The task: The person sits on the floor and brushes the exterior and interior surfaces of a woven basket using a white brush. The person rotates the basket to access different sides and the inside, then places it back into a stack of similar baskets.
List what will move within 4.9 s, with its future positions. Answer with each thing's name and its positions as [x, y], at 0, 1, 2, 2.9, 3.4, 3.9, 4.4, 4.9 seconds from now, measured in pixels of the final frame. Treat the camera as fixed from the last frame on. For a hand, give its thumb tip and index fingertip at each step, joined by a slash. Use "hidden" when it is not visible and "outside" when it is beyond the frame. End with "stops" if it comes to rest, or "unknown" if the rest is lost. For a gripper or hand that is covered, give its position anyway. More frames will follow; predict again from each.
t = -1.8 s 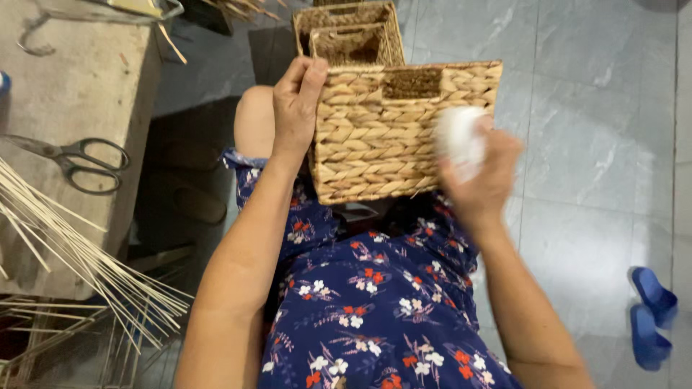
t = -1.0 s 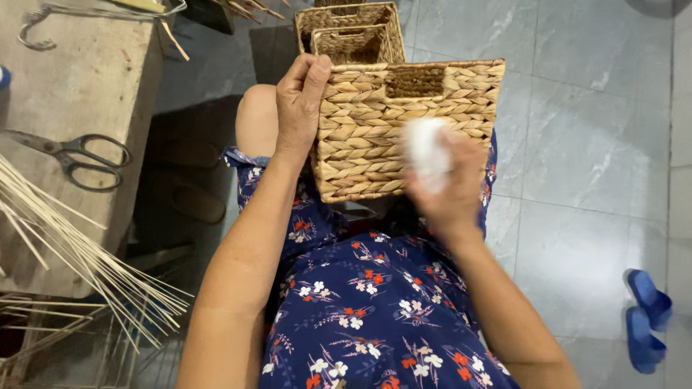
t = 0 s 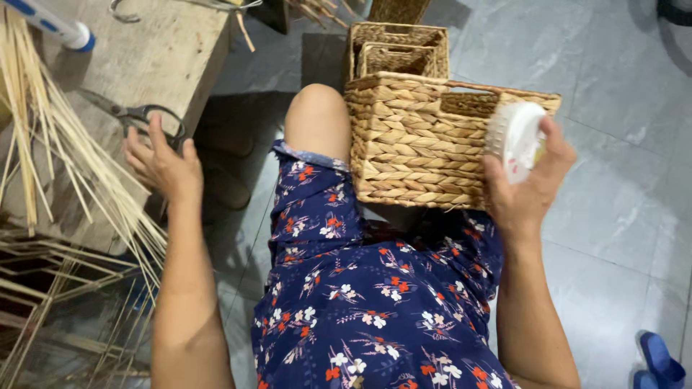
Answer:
white oval scrub brush: [517, 140] [528, 154] [522, 161] [522, 161] [522, 161] [522, 161] [514, 163] [494, 158]
black-handled scissors: [134, 117] [145, 141] [473, 232] [482, 240] [465, 247] [350, 193] [151, 120] [130, 135]
left hand: [191, 146]/[161, 120] [127, 146]/[114, 147] [459, 281]/[470, 265] [465, 207]/[462, 202] [414, 202]/[411, 198] [367, 205]/[382, 191] [141, 107]/[125, 104] [123, 137]/[104, 128]
right hand: [490, 163]/[548, 127] [505, 177]/[571, 135] [470, 260]/[471, 215] [472, 264]/[493, 229] [468, 270]/[475, 234] [372, 235]/[375, 189] [496, 178]/[543, 135] [471, 171]/[526, 135]

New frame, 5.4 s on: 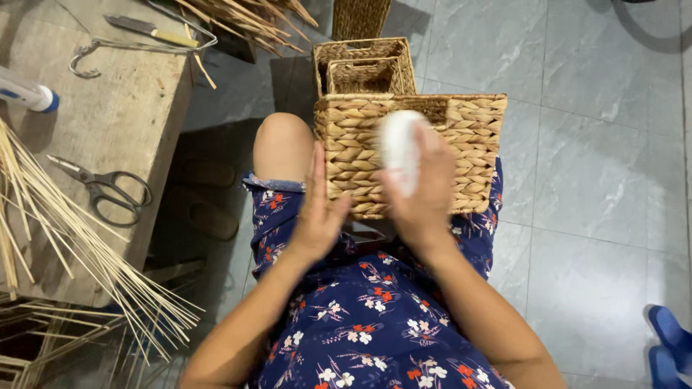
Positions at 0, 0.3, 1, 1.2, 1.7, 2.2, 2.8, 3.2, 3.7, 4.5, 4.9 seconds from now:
large woven basket with handle slots: [411, 156] [416, 156] [412, 143] [413, 145] [416, 147] [421, 148] [416, 152] [422, 151] [422, 150] [354, 160] [426, 173]
white oval scrub brush: [401, 151] [369, 147] [359, 178] [422, 175] [363, 192] [504, 161] [501, 129] [355, 158] [503, 169] [520, 175] [587, 154]
left hand: [339, 194]/[320, 149] [345, 198]/[321, 156] [353, 111]/[335, 71] [350, 113]/[334, 76] [345, 111]/[339, 78] [350, 117]/[344, 81] [345, 120]/[341, 83] [327, 111]/[338, 88] [338, 114]/[337, 93] [458, 76]/[432, 98] [264, 27]/[294, 86]
right hand: [378, 170]/[422, 122] [363, 170]/[380, 123] [348, 204]/[375, 148] [410, 191]/[440, 146] [353, 214]/[379, 165] [486, 166]/[532, 134] [487, 134]/[531, 104] [341, 182]/[370, 130] [484, 179]/[527, 147] [539, 180]/[547, 155] [618, 156]/[589, 126]

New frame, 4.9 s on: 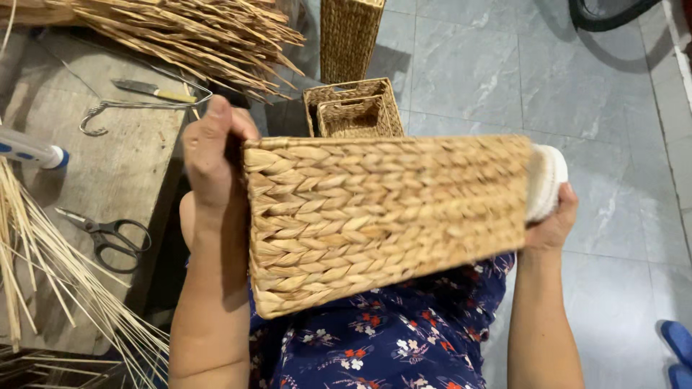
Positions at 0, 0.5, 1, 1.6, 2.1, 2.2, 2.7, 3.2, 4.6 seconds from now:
large woven basket with handle slots: [384, 216] [376, 206] [376, 201] [375, 205] [377, 202] [377, 200] [376, 199] stops
white oval scrub brush: [546, 182] [492, 186] [387, 171] [471, 177] [313, 214] [350, 200] [397, 209] [459, 208] [297, 193]
left hand: [216, 101]/[250, 147] [265, 140]/[282, 158] [266, 148]/[293, 161] [292, 154]/[296, 169] [288, 151]/[293, 169] [286, 150]/[292, 168] [286, 149]/[292, 165] [287, 147]/[294, 164] [269, 143]/[291, 161]
right hand: [569, 185]/[541, 157] [505, 182]/[504, 168] [376, 185]/[404, 160] [457, 181]/[485, 163] [311, 229]/[321, 194] [341, 219]/[356, 185] [387, 221]/[409, 194] [444, 213]/[471, 192] [291, 214]/[300, 176]

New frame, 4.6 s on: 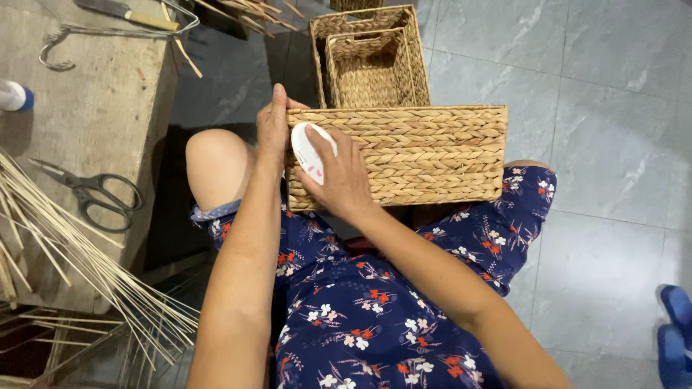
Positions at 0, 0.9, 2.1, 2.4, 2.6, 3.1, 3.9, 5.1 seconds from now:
white oval scrub brush: [311, 151] [315, 147] [493, 167] [420, 158] [364, 152] [438, 119] [455, 136] [365, 187]
left hand: [278, 87]/[304, 110] [284, 84]/[306, 105] [288, 87]/[306, 108] [287, 85]/[306, 107] [286, 87]/[305, 108] [259, 83]/[305, 103] [255, 85]/[300, 100] [285, 81]/[305, 101]
right hand: [304, 175]/[315, 131] [306, 171]/[319, 125] [477, 176]/[513, 153] [405, 170]/[437, 143] [358, 174]/[373, 137] [419, 131]/[457, 102] [433, 141]/[470, 115] [360, 203]/[375, 167]

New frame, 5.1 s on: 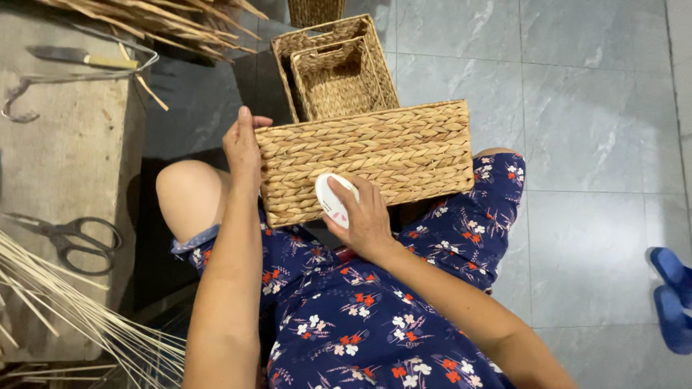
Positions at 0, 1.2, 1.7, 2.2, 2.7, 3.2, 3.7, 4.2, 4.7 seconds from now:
large woven basket with handle slots: [365, 160] [363, 171] [384, 149] [354, 173] [350, 173] [352, 185] [361, 183] [365, 179] [353, 185]
white oval scrub brush: [335, 199] [510, 157] [520, 153] [471, 163] [405, 162] [448, 143] [377, 154] [342, 189] [443, 163]
left hand: [243, 109]/[268, 124] [461, 114]/[450, 117] [354, 80]/[358, 109] [221, 116]/[250, 139] [252, 133]/[258, 153] [264, 142]/[260, 165] [267, 140]/[262, 161] [266, 131]/[262, 154] [263, 146]/[262, 166]
right hand: [333, 215]/[341, 178] [516, 165]/[536, 139] [541, 162]/[526, 136] [486, 167]/[467, 135] [389, 185]/[437, 132] [428, 157]/[466, 119] [369, 178]/[394, 137] [325, 208]/[351, 169] [422, 179]/[460, 145]

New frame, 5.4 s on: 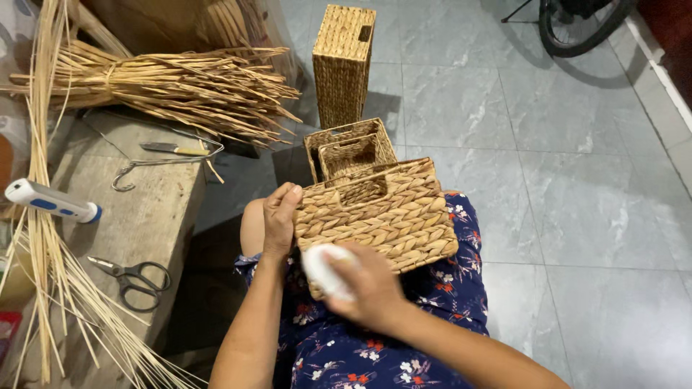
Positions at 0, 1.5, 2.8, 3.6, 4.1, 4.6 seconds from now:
white oval scrub brush: [328, 271] [406, 223] [295, 260] [284, 274] [458, 215] [313, 274]
left hand: [299, 189]/[294, 209] [293, 188]/[290, 207] [281, 190]/[292, 205] stops
right hand: [329, 297]/[327, 256] [395, 240]/[417, 208] [295, 287]/[293, 243] [292, 300]/[290, 252] [443, 230]/[471, 201] [317, 299]/[315, 259]

